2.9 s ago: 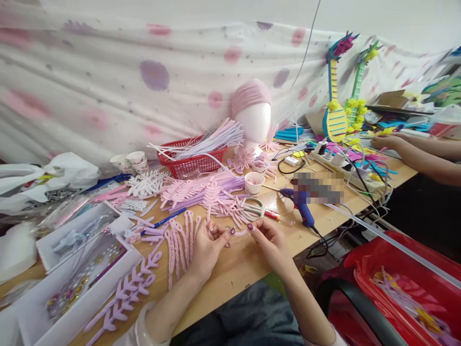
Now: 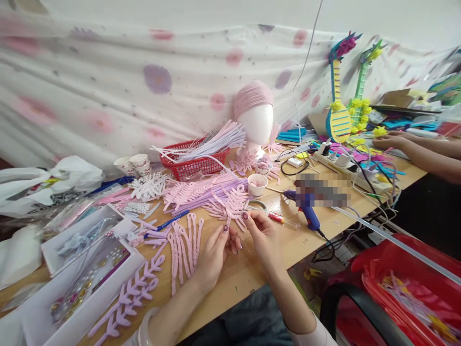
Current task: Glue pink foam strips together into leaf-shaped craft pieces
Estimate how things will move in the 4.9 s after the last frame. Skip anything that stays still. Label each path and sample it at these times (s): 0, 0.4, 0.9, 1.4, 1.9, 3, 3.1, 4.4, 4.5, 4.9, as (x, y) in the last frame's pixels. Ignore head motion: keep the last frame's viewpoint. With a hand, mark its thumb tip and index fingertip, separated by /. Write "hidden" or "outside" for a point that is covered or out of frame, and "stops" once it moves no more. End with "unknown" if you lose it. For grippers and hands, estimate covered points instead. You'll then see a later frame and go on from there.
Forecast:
pink leaf-shaped craft piece: (235, 202) (236, 202) (236, 204) (236, 203) (236, 203) (238, 204) (239, 204) (245, 208) stops
right hand: (244, 214)/(243, 220) (244, 213)/(242, 219) (244, 213)/(242, 220) (244, 214)/(242, 221) (244, 214)/(242, 221) (242, 219)/(242, 222) (243, 220)/(243, 222) (251, 220)/(250, 220) (251, 220)/(248, 220) (246, 223)/(244, 224)

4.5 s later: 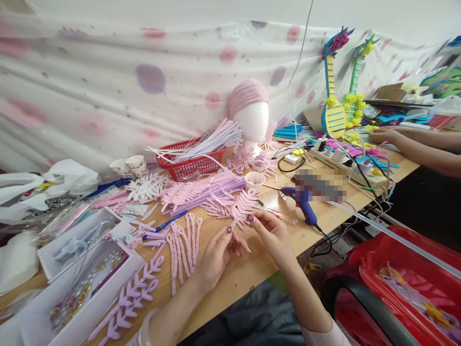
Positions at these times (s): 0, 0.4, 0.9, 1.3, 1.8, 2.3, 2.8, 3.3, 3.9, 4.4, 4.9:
left hand: (233, 228)/(236, 242) (233, 227)/(236, 241) (233, 228)/(237, 243) (234, 228)/(237, 243) (234, 228)/(237, 240) (238, 231)/(243, 237) stops

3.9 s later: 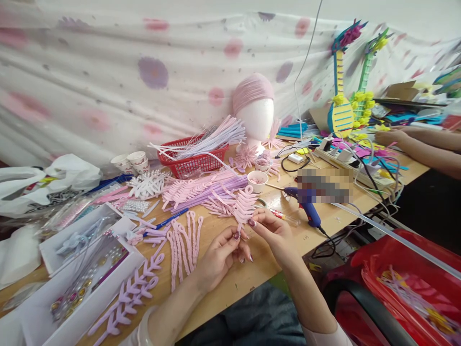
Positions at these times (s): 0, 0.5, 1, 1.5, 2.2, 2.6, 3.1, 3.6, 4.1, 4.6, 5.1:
pink leaf-shaped craft piece: (244, 205) (247, 206) (245, 206) (247, 207) (245, 205) (230, 199) (227, 199) (243, 206) (237, 203) (229, 199) (224, 202)
blue hot glue gun: (305, 200) (305, 200) (305, 200) (305, 200) (305, 200) (305, 200) (305, 200) (305, 200) (305, 200) (305, 197) (319, 214)
left hand: (243, 233)/(246, 239) (242, 234)/(245, 238) (242, 234)/(247, 240) (244, 235)/(249, 242) (241, 234)/(244, 237) (235, 227)/(236, 227) (232, 222)/(235, 227) (239, 229)/(246, 237) (235, 227)/(239, 233) (232, 225)/(236, 231) (232, 223)/(233, 234)
right hand: (251, 221)/(250, 224) (252, 221)/(252, 223) (252, 220)/(252, 223) (253, 222)/(254, 223) (251, 221)/(250, 220) (278, 227)/(286, 240) (297, 223)/(297, 240) (247, 221)/(247, 223) (264, 225)/(265, 228) (295, 203)/(302, 202) (305, 212)/(298, 223)

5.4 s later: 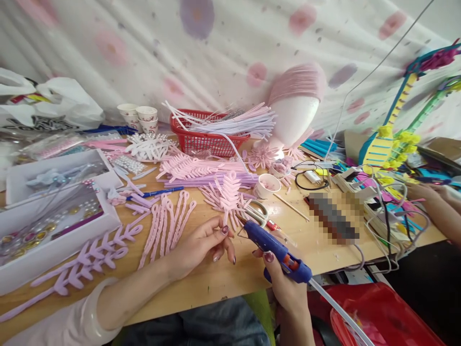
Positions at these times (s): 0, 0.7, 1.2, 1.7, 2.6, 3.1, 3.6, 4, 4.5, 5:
pink leaf-shaped craft piece: (230, 194) (235, 197) (236, 197) (240, 202) (228, 194) (229, 192) (230, 192) (224, 189) (224, 192) (216, 191)
blue hot glue gun: (276, 253) (274, 253) (274, 253) (277, 254) (319, 225) stops
short pink strip: hidden hidden hidden hidden hidden hidden (277, 168) (231, 225) stops
left hand: (231, 226)/(230, 237) (234, 230)/(231, 243) (235, 230)/(232, 243) (235, 231)/(231, 246) (225, 223)/(225, 234) (228, 222)/(224, 233) (228, 226)/(228, 233) (229, 226)/(232, 225) (228, 229)/(230, 232) (225, 223)/(225, 222)
right hand: (264, 249)/(259, 260) (259, 249)/(262, 264) (259, 250)/(260, 263) (265, 252)/(265, 262) (321, 257)/(323, 270) (270, 184)/(261, 184) (282, 175)/(275, 179) (235, 223)/(234, 228) (235, 221)/(231, 227) (240, 221)/(232, 226)

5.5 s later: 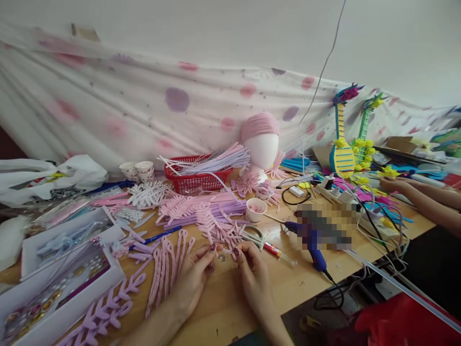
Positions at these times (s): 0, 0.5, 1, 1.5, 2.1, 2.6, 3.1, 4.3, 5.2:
pink leaf-shaped craft piece: (207, 222) (207, 221) (207, 222) (207, 224) (205, 223) (205, 224) (204, 223) (228, 226) (227, 226)
short pink strip: (227, 252) (226, 255) (226, 257) (222, 258) (224, 258) (227, 257) (240, 248) (235, 249) (231, 251)
left hand: (220, 251)/(221, 249) (220, 251)/(221, 249) (220, 251)/(223, 249) (221, 253)/(223, 251) (220, 252)/(220, 251) (219, 251)/(218, 248) (220, 250)/(222, 251) (227, 255)/(234, 263) (226, 256)/(234, 262)
right hand: (238, 249)/(234, 255) (238, 250)/(235, 256) (228, 259)/(227, 253) (227, 261)/(224, 259) (228, 262)/(228, 253) (236, 254)/(235, 259) (245, 249)/(244, 253) (236, 240)/(235, 242) (235, 242)/(234, 242)

